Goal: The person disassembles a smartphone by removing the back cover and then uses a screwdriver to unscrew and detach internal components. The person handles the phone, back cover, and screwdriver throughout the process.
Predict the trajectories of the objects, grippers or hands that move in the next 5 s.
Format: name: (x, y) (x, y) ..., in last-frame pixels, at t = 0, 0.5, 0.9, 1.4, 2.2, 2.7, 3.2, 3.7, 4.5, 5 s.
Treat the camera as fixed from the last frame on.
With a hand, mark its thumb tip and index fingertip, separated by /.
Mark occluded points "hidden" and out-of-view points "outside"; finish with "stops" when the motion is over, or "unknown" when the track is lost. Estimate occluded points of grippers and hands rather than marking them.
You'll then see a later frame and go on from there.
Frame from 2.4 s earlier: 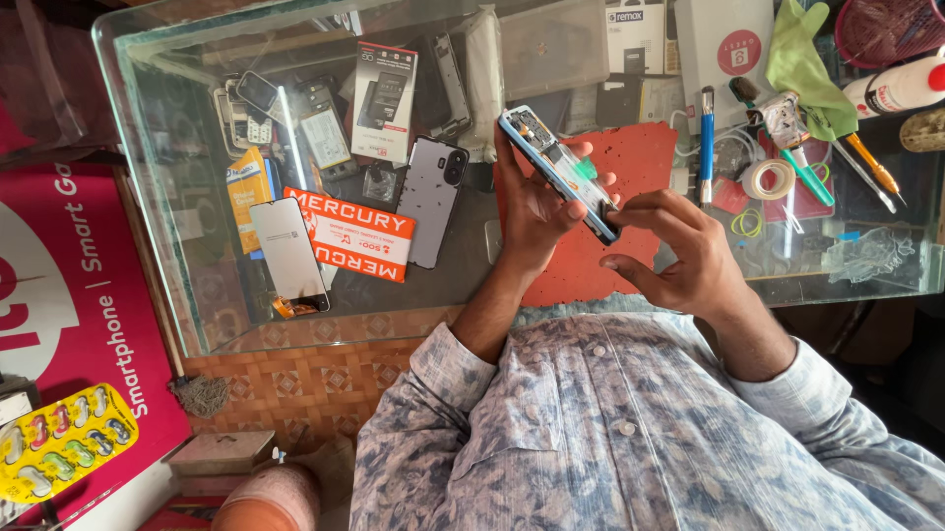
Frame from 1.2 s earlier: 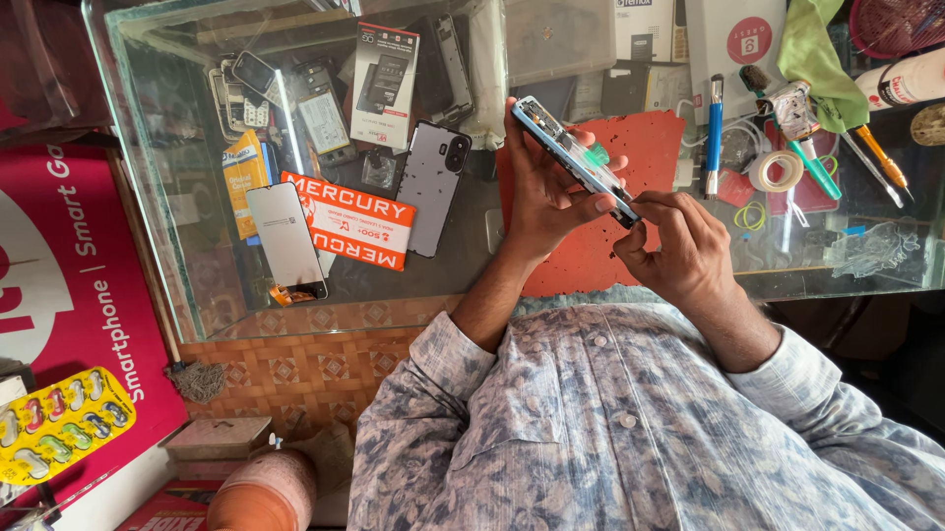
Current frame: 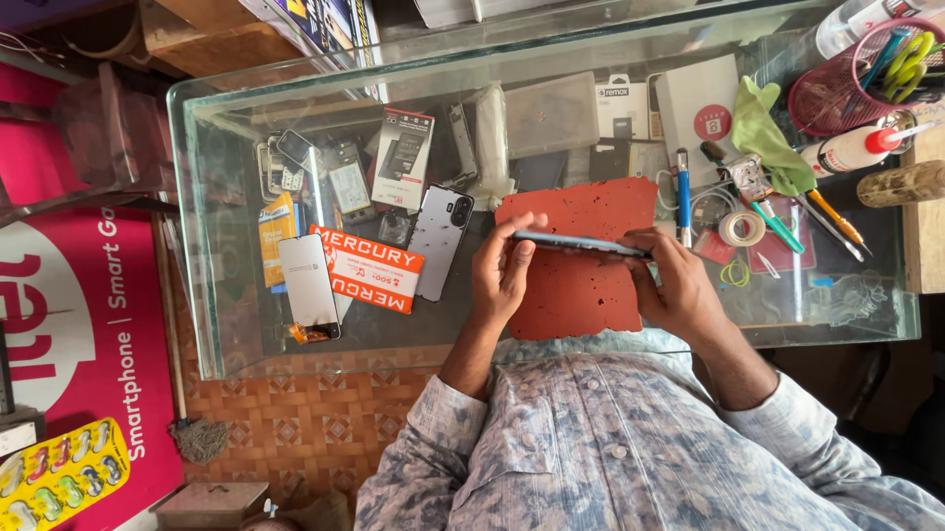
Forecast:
opened blue smartphone: (580, 243) (580, 251) (576, 247) (573, 233) (626, 227) (603, 228) (602, 226) (598, 224) (607, 233) (587, 230)
left hand: (529, 239)/(529, 217) (534, 246)/(533, 240) (562, 249)/(553, 238) (572, 251)/(570, 221) (600, 242)/(601, 218) (630, 236)/(644, 218) (624, 229)/(642, 216) (630, 232)/(636, 217) (608, 240)/(612, 220) (525, 223)/(529, 209)
right hand: (631, 261)/(630, 242) (606, 261)/(604, 243) (609, 257)/(609, 248) (604, 243)/(598, 232) (666, 247)/(663, 223) (663, 244)/(658, 225) (660, 249)/(663, 220) (663, 258)/(674, 214) (628, 240)/(636, 223) (606, 245)/(613, 218)

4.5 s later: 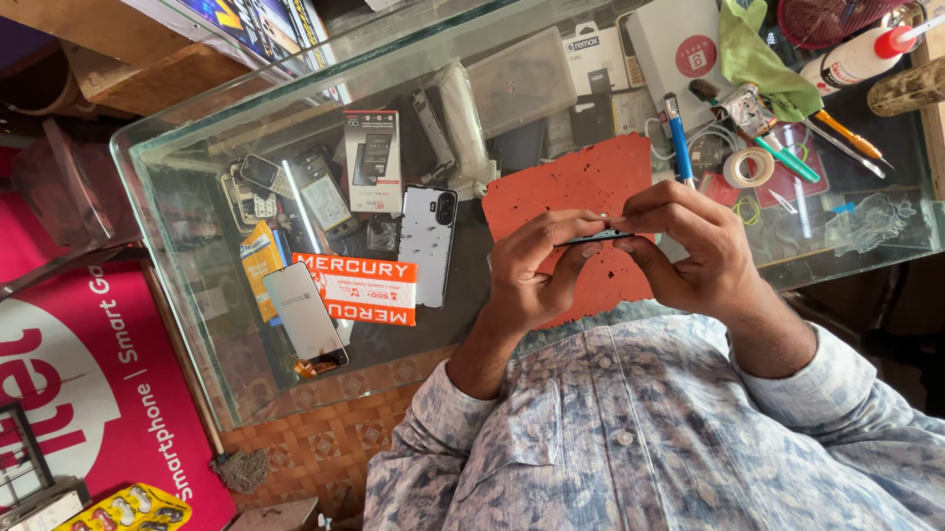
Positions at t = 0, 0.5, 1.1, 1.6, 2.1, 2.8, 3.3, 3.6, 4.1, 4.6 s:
opened blue smartphone: (594, 237) (574, 234) (575, 234) (595, 228) (600, 228) (581, 236) (562, 244) (545, 239) (570, 240) (547, 237)
left hand: (597, 243)/(596, 224) (507, 240)/(508, 223) (557, 244)/(558, 227) (583, 235)/(589, 218) (588, 235)/(593, 220) (557, 249)/(558, 222) (569, 248)/(559, 233) (538, 249)/(529, 233) (575, 264)/(560, 223) (469, 243)/(468, 224)
right hand: (618, 239)/(622, 222) (597, 244)/(599, 217) (591, 262)/(588, 223) (612, 233)/(608, 220) (642, 233)/(641, 214) (615, 243)/(619, 221) (585, 248)/(586, 231) (580, 273)/(587, 211) (593, 245)/(600, 224) (599, 253)/(593, 221)

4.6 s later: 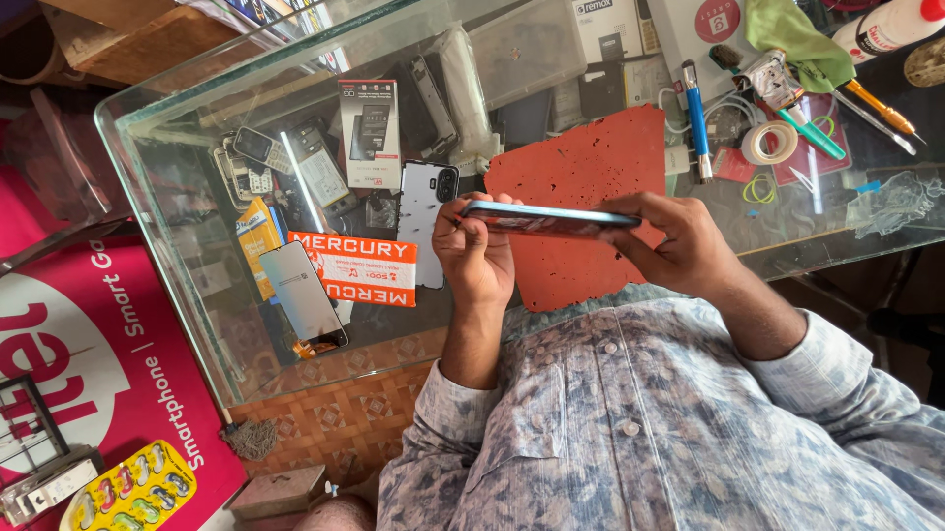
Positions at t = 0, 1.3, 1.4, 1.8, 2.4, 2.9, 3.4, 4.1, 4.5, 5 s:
opened blue smartphone: (551, 220) (585, 208) (584, 207) (583, 209) (578, 211) (561, 210) (564, 209) (573, 201) stops
lavender phone back cover: (424, 221) (424, 221) (424, 221) (424, 221) (424, 221) (424, 221) (424, 221) (418, 238) (446, 219) (457, 220)
orange Mercury packet: (354, 268) (354, 268) (354, 268) (354, 268) (354, 268) (354, 268) (333, 272) (330, 274) (324, 275) (313, 274)
phone display panel with flex cable: (303, 294) (303, 294) (303, 294) (303, 294) (303, 294) (303, 294) (303, 294) (303, 294) (303, 294) (284, 297)
left hand: (470, 226)/(468, 205) (554, 208)/(548, 174) (549, 199)/(550, 176) (543, 196)/(549, 179) (568, 249)/(558, 203) (422, 244)/(394, 233) (400, 287)/(364, 261) (367, 285)/(360, 276) (353, 292)/(344, 280) (394, 236)/(381, 230)
right hand: (605, 237)/(600, 203) (621, 195)/(620, 174) (608, 185)/(614, 172) (615, 181)/(614, 169) (595, 244)/(587, 190) (582, 239)/(585, 183) (585, 223)/(584, 182) (456, 336)/(417, 295) (480, 309)/(458, 271) (514, 304)/(500, 287)

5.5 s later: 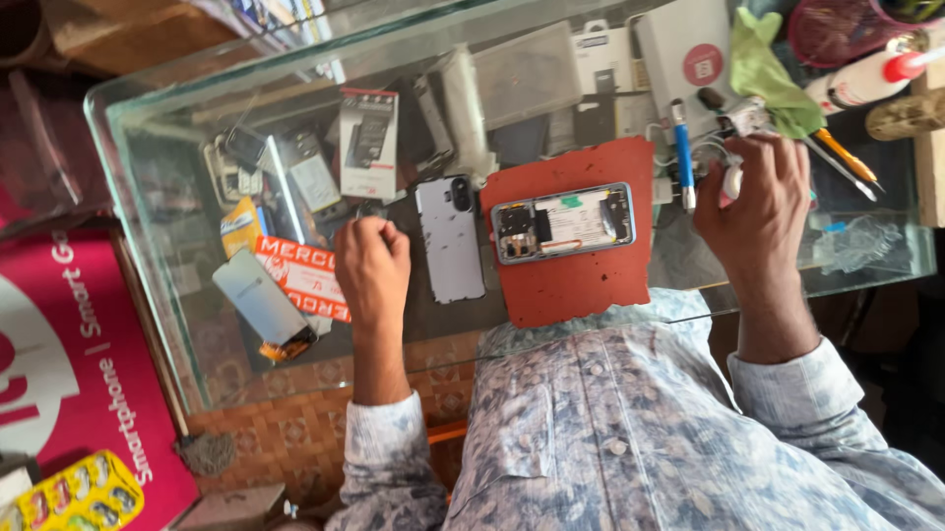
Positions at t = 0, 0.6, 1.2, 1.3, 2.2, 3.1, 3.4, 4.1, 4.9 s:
orange screwdriver: (846, 158) (855, 138) (709, 251) (650, 269) (589, 279) (546, 240) (543, 239) (546, 246) (537, 253)
left hand: (390, 226)/(381, 228) (497, 262)/(473, 252) (531, 266)/(501, 260) (523, 266)/(494, 261) (550, 287)/(518, 285) (530, 257)/(514, 232) (531, 262)/(519, 238) (433, 249)/(427, 240) (456, 243)/(443, 241)
right hand: (721, 168)/(732, 156) (845, 154)/(863, 134) (683, 275)/(741, 232) (625, 285)/(638, 264) (584, 291)/(629, 274) (561, 248)/(555, 236) (560, 247)/(558, 234) (537, 255)/(555, 240) (540, 259)/(556, 235)

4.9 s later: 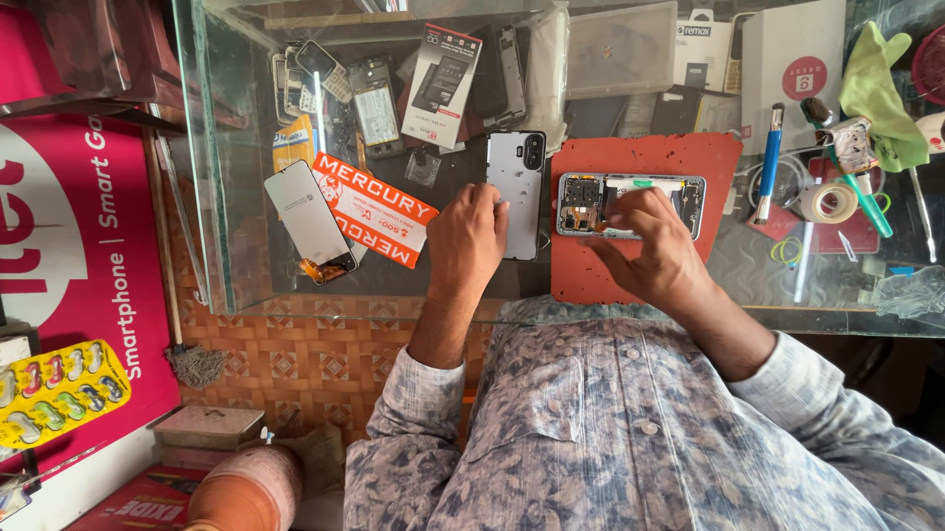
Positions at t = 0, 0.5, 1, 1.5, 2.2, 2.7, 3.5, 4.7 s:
orange screwdriver: (605, 224) (615, 221) (605, 222) (622, 217) (635, 249) (636, 247) (584, 184) (571, 179)
left hand: (504, 205)/(493, 200) (502, 196)/(494, 199) (519, 201)/(513, 203) (538, 215)/(524, 204) (578, 242)/(541, 227) (579, 242)/(541, 233) (547, 212)/(546, 179) (526, 176)/(522, 172)
right hand: (592, 236)/(620, 213) (592, 234)/(620, 213) (595, 226)/(624, 206) (607, 231)/(632, 215) (617, 253)/(690, 236) (617, 250)/(684, 238) (589, 196)/(598, 180) (557, 197)/(589, 166)

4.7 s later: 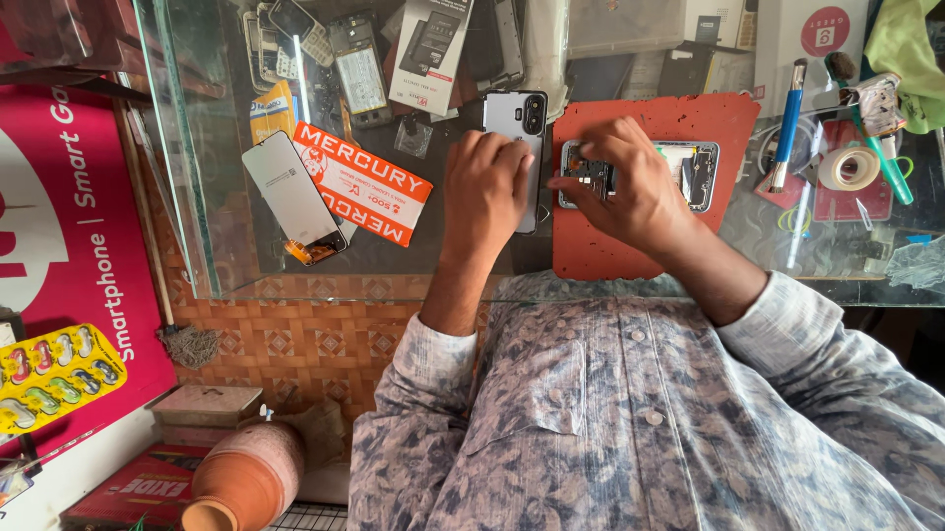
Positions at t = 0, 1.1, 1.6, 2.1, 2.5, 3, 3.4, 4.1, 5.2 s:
orange screwdriver: (577, 159) (698, 154) (677, 261) (666, 271) (652, 284) (698, 243) (768, 160) (768, 157) (756, 148)
left hand: (528, 155)/(524, 151) (518, 211)/(500, 194) (592, 250)/(565, 235) (601, 260)/(574, 244) (603, 259)/(578, 246) (651, 226)/(634, 209) (679, 178)/(722, 135) (678, 171)/(708, 126) (466, 159)/(464, 146)
right hand: (562, 178)/(598, 145) (658, 166)/(752, 147) (644, 264)/(726, 248) (636, 272)/(714, 276) (626, 275)/(675, 286) (673, 238)/(732, 243) (754, 171)/(817, 164) (731, 168)/(818, 158) (719, 159)/(797, 143)

